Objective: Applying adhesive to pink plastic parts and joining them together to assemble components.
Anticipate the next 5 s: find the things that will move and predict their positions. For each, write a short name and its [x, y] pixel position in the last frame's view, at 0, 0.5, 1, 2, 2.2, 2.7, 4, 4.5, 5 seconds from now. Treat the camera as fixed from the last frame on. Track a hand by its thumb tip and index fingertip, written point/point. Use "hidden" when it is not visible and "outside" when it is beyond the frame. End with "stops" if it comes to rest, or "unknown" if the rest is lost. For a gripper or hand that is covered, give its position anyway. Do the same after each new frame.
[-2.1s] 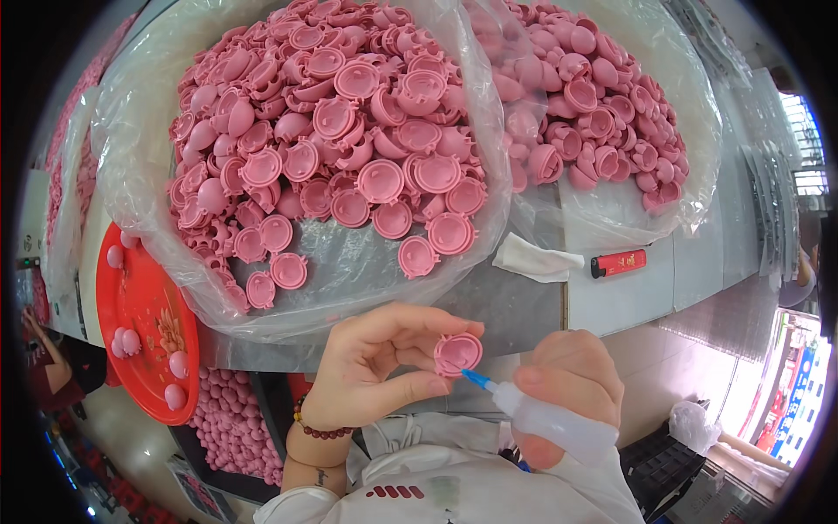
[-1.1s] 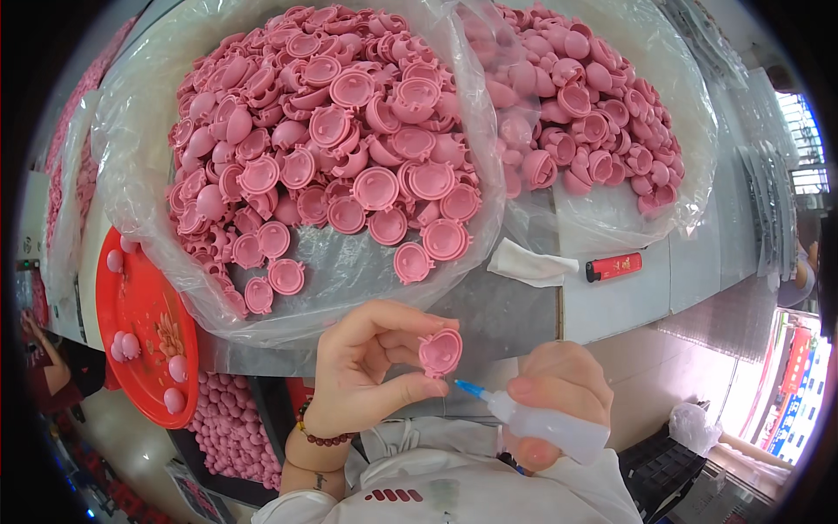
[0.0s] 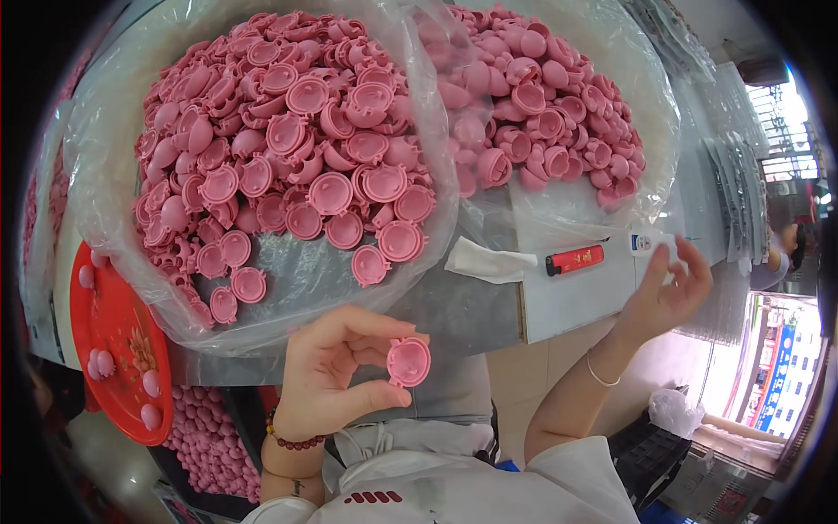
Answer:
pink rimmed half shell: [409, 362] [401, 358] [397, 350] [360, 346] [367, 347] [368, 347] [394, 360] [382, 359] [382, 377]
pink domed half shell: hidden [582, 262] [437, 311] [424, 373] [422, 381] [437, 326] [411, 362] [385, 362] [385, 380]
left hand: [412, 403]/[400, 329] [406, 401]/[392, 323] [416, 398]/[384, 322] [382, 391]/[351, 310] [391, 399]/[362, 314] [388, 394]/[362, 314] [415, 396]/[406, 331] [410, 403]/[400, 328] [406, 419]/[398, 356]
right hand: [660, 245]/[690, 242] [584, 262]/[591, 246] [454, 332]/[448, 294] [408, 364]/[401, 344] [425, 382]/[424, 364] [419, 349]/[451, 313] [430, 382]/[426, 339] [436, 379]/[436, 345] [452, 376]/[447, 327]

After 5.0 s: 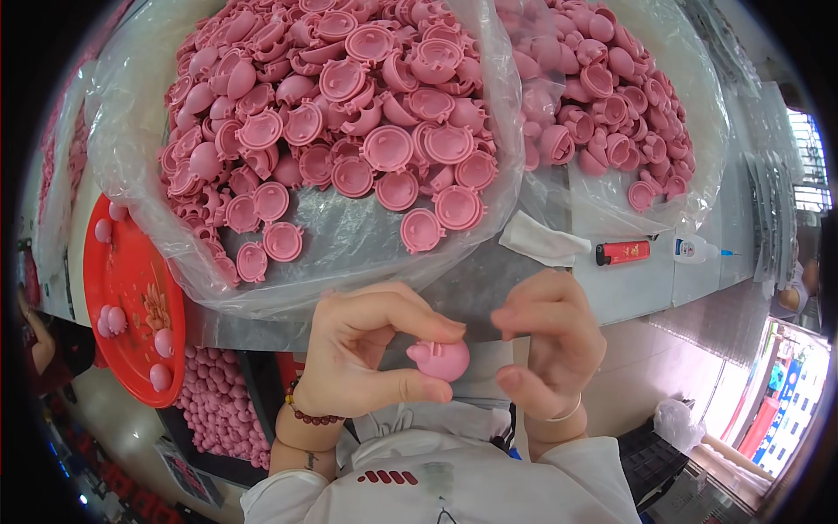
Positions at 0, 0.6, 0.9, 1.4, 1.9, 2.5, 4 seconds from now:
glue bottle with blue nozzle: [695, 250] [695, 250] [695, 250] [695, 250] [695, 249] [653, 316] [598, 408]
pink rimmed half shell: [439, 356] [452, 350] [461, 376] [394, 360] [122, 313] stops
pink domed half shell: [441, 360] [455, 353] [464, 380] [394, 360] [122, 313] stops
pink rimmed half shell: [281, 241] [281, 241] [281, 241] [281, 241] [281, 241] [335, 246] [473, 339]
left hand: [446, 402]/[446, 333] [459, 387]/[464, 323] [437, 345]/[459, 332] [425, 378]/[429, 355] [133, 295]/[124, 288] [346, 280]/[329, 259] [468, 393]/[466, 304]
right hand: [500, 360]/[505, 307] [455, 376]/[465, 304] [426, 404]/[459, 342] [450, 385]/[469, 343] [683, 248]/[707, 246] [650, 337]/[633, 292] [572, 476]/[577, 371]

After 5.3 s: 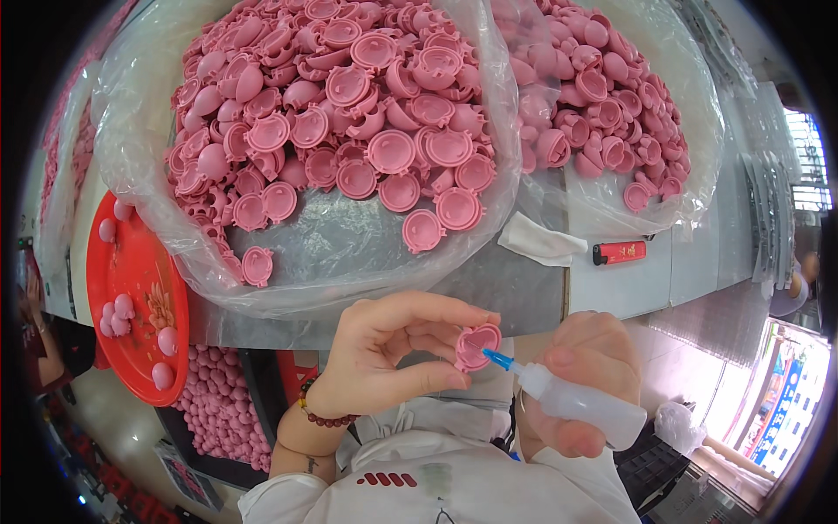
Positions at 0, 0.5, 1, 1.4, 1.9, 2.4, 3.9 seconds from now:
glue bottle with blue nozzle: [580, 403] [591, 389] [597, 391] [582, 417] [591, 382] [690, 256] [695, 255]
pink rimmed half shell: [478, 346] [476, 346] [472, 343] [471, 341] [474, 348] [475, 348] [437, 319]
left hand: [470, 395]/[469, 316] [470, 393]/[467, 316] [467, 390]/[456, 312] [460, 382]/[461, 310] [469, 397]/[458, 314] [464, 395]/[462, 311] [429, 358]/[418, 267]
right hand: [552, 474]/[543, 368] [582, 451]/[567, 361] [591, 453]/[573, 366] [568, 478]/[557, 383] [589, 442]/[572, 352] [688, 256]/[708, 251] [474, 340]/[479, 308]

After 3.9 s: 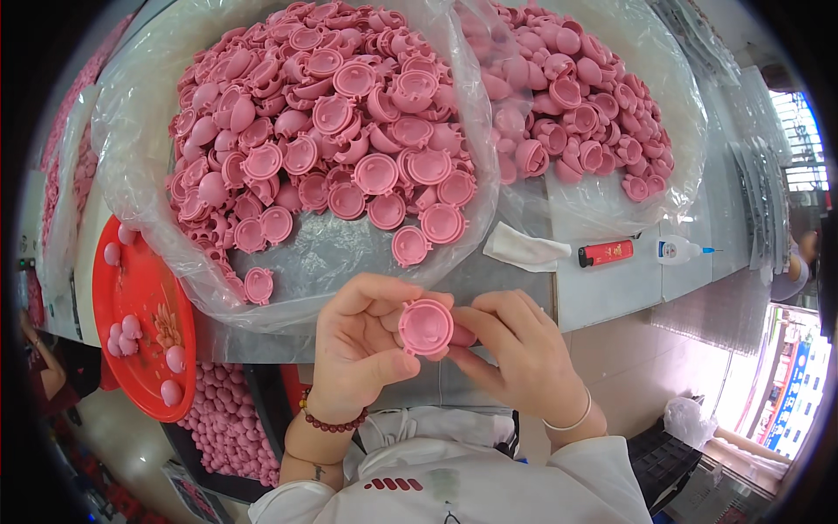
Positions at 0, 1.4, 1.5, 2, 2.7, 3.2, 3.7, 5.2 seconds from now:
pink rimmed half shell: [426, 327] [424, 336] [427, 334] [457, 336] [458, 333] [444, 361] [441, 358] [112, 313]
pink domed half shell: [461, 335] [325, 280] stops
pink domed half shell: hidden [479, 310] [480, 313] [474, 340] [464, 338] [447, 363] [444, 362] [112, 313]
left hand: [418, 363]/[406, 280] [415, 384]/[408, 298] [422, 378]/[409, 292] [457, 370]/[453, 303] [464, 385]/[460, 306] [460, 395]/[456, 341] [446, 395]/[456, 336] [255, 303]/[224, 280]
right hand: [467, 347]/[468, 316] [473, 331]/[492, 299] [481, 329]/[500, 293] [476, 364]/[491, 318] [487, 356]/[488, 344] [430, 404]/[446, 309] [438, 403]/[456, 311] [594, 331]/[582, 316]

